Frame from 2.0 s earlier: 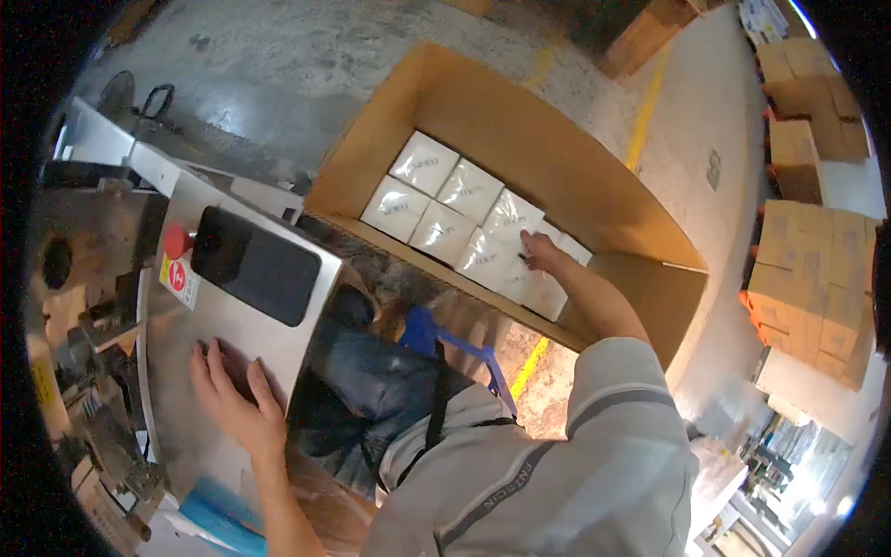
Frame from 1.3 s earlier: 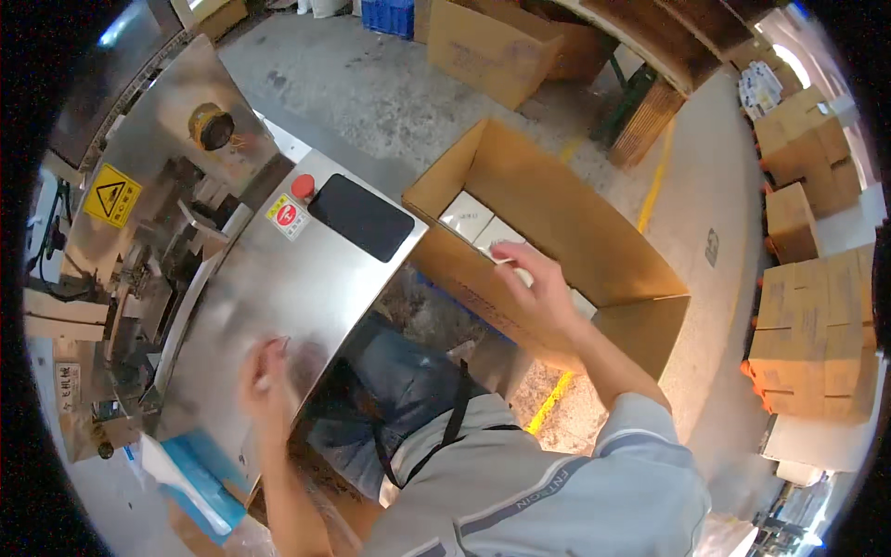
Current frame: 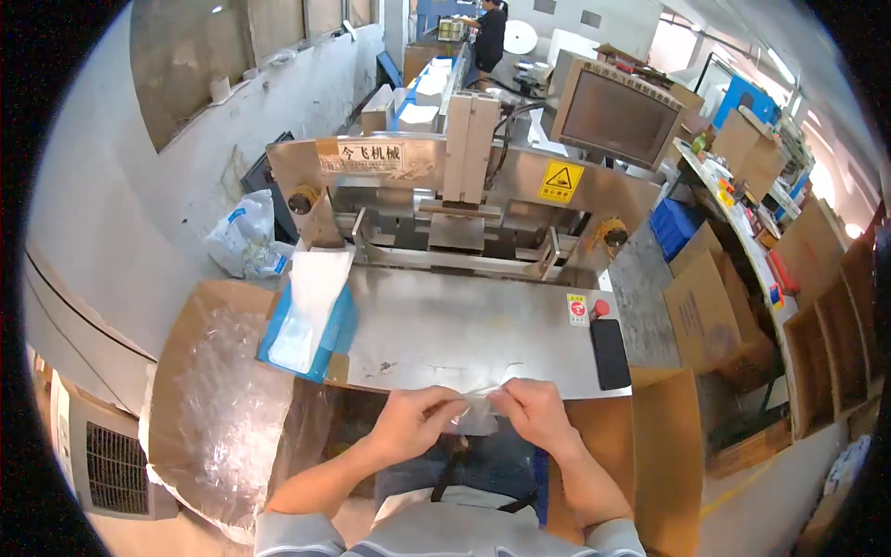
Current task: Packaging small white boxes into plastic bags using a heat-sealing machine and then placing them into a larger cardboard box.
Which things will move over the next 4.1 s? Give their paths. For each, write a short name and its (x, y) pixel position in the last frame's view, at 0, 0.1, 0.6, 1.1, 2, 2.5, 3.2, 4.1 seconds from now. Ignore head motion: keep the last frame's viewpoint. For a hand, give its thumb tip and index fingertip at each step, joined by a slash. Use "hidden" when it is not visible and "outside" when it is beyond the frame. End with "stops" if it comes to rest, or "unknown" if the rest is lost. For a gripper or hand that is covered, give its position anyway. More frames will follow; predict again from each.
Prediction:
clear plastic bag: (475, 411) (471, 420) (480, 418) (469, 376) (457, 278) (454, 289) (457, 283) hidden
left hand: (466, 408)/(464, 405) (465, 414)/(457, 421) (481, 422)/(490, 404) (444, 361)/(435, 363) (447, 271)/(448, 254) (471, 360)/(453, 329) (453, 349)/(421, 317) (445, 325)/(408, 301)
right hand: (497, 407)/(504, 402) (497, 394)/(504, 390) (491, 419)/(493, 413) (511, 364)/(509, 364) (467, 266)/(473, 242) (464, 266)/(471, 241) (466, 241)/(476, 221) (490, 313)/(499, 296)

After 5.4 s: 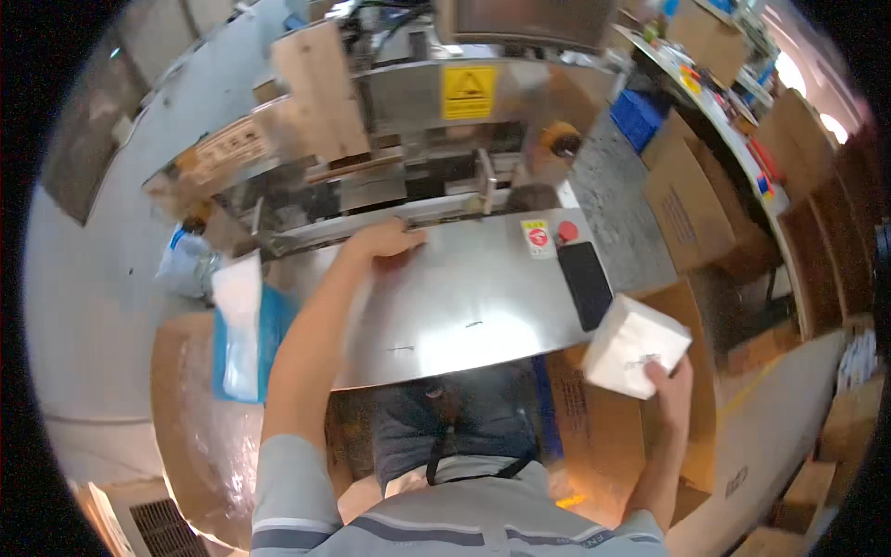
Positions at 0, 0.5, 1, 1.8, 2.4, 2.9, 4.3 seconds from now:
white tissue pack: (635, 347) (643, 433) (609, 454) hidden hidden hidden hidden
clear plastic bag: hidden hidden hidden hidden (259, 304) (258, 300) (454, 418)
left hand: (428, 242)/(411, 243) (492, 330)/(491, 293) (495, 331)/(492, 296) (241, 331)/(240, 318) (238, 294)/(230, 291) (243, 279)/(231, 281) (424, 374)/(422, 368)
right hand: (648, 365)/(662, 335) (645, 435)/(652, 437) (594, 476)/(597, 478) (609, 352)/(637, 321) (614, 348)/(635, 320) (613, 348)/(637, 321) (475, 387)/(477, 380)

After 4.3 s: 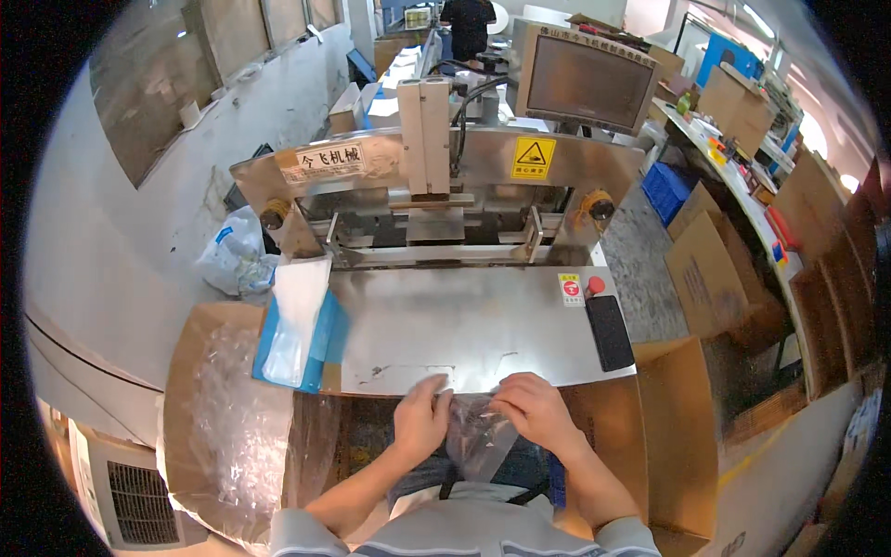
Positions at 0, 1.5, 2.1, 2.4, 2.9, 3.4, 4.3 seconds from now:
clear plastic bag: (477, 434) (435, 279) (436, 280) (435, 279) (438, 275) hidden hidden
left hand: (454, 394)/(453, 388) (429, 234)/(423, 230) (460, 355)/(438, 325) unknown
right hand: (501, 407)/(504, 401) (477, 232)/(478, 231) (452, 257)/(452, 231) (453, 254)/(454, 229) (448, 238)/(456, 215) (461, 242)/(468, 216) (456, 285)/(467, 269)

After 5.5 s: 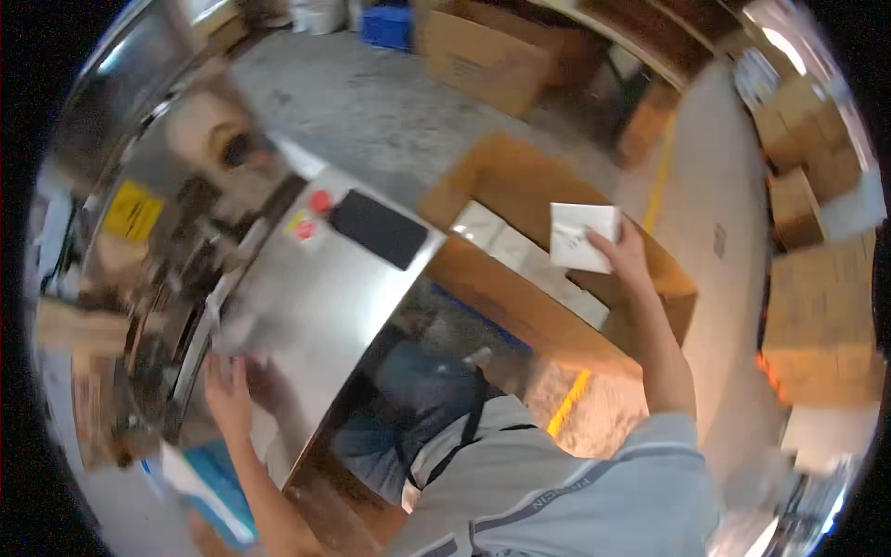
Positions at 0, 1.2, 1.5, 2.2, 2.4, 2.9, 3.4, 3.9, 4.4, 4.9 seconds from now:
clear plastic bag: hidden hidden hidden (213, 470) (211, 475) (279, 469) (347, 482) (338, 455) (342, 457) (317, 460)
left hand: (242, 362)/(219, 354) (332, 365)/(327, 357) (240, 488)/(233, 484) (197, 475)/(193, 480) (186, 478)/(186, 476) (265, 484)/(258, 471) (325, 464)/(332, 466) (343, 458)/(319, 437) (335, 486)/(335, 479) (303, 515)/(300, 506)
right hand: (596, 237)/(610, 222) (490, 253)/(487, 244) (466, 263)/(461, 223) (472, 238)/(473, 194) (469, 247)/(470, 201) (313, 425)/(261, 385) (322, 441)/(317, 437) (347, 442)/(340, 435) (383, 445)/(378, 438) (329, 400)/(329, 398)

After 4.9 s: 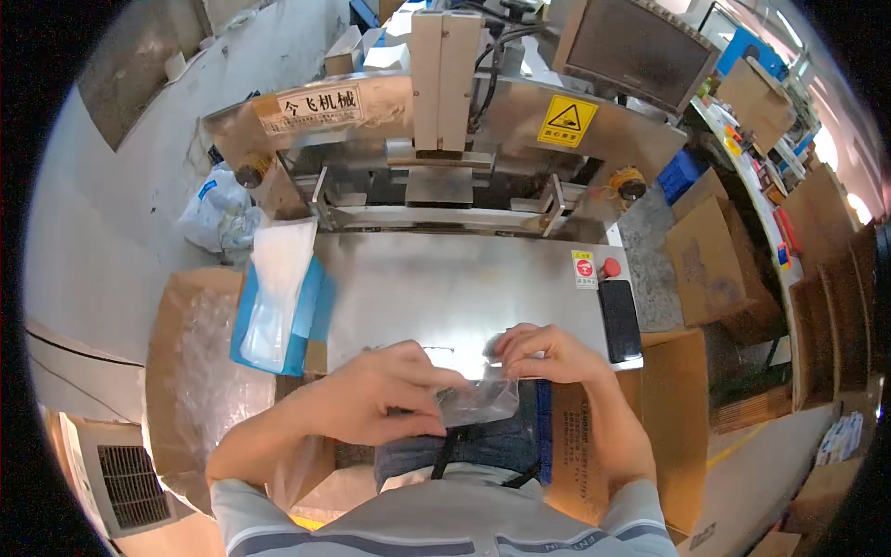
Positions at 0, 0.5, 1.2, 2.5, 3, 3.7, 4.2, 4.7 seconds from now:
white tissue pack: hidden hidden hidden hidden (440, 246) (440, 244) (480, 298) (545, 345)
clear plastic bag: (477, 400) (436, 306) (420, 247) (437, 241) hidden hidden hidden hidden
left hand: (439, 425)/(444, 417) (407, 285)/(396, 287) (419, 194)/(417, 171) (430, 326)/(404, 298) (422, 327)/(389, 298) (409, 243)/(390, 236) (482, 352)/(472, 331) (451, 241)/(430, 233)
right hand: (515, 373)/(511, 371) (486, 297)/(487, 302) (443, 215)/(445, 192) (444, 199)/(458, 176) (461, 213)/(472, 186) (474, 242)/(486, 230) (515, 275)/(509, 265) (577, 344)/(591, 309)

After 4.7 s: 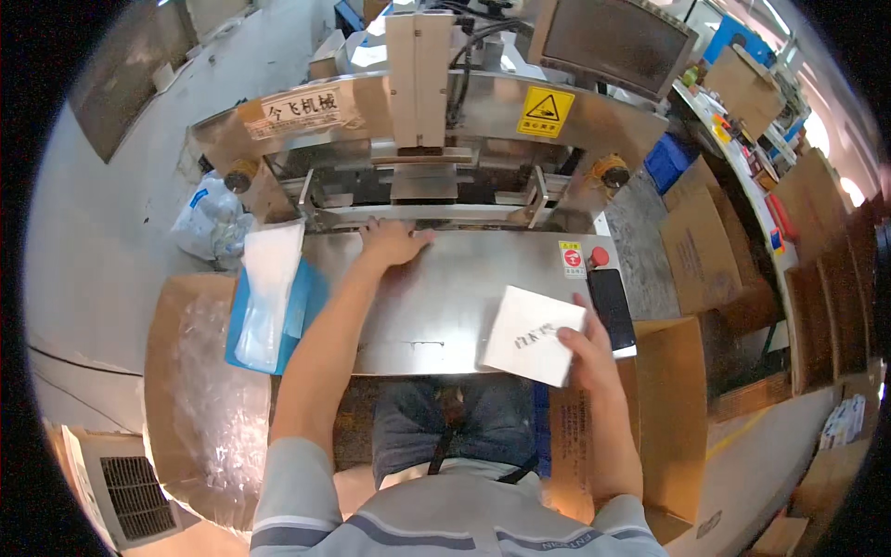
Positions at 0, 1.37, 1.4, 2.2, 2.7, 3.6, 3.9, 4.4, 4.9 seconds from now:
white tissue pack: (533, 336) (565, 497) (563, 495) hidden hidden hidden hidden hidden hidden
clear plastic bag: hidden hidden hidden hidden hidden (292, 233) (460, 373) (451, 411) (455, 396)
left hand: (434, 237)/(414, 230) (460, 328)/(454, 296) (458, 327)/(451, 296) (432, 370)/(440, 363) (192, 355)/(189, 351) (283, 253)/(282, 250) (440, 386)/(443, 373) (431, 396)/(425, 389) (433, 404)/(432, 399)
right hand: (564, 333)/(577, 297) (570, 506)/(577, 505) (566, 502)/(572, 501) (619, 390)/(620, 381) (616, 377)/(615, 374) (620, 343)/(635, 312) (482, 358)/(484, 322) (470, 379)/(475, 373) (480, 405)/(481, 401)

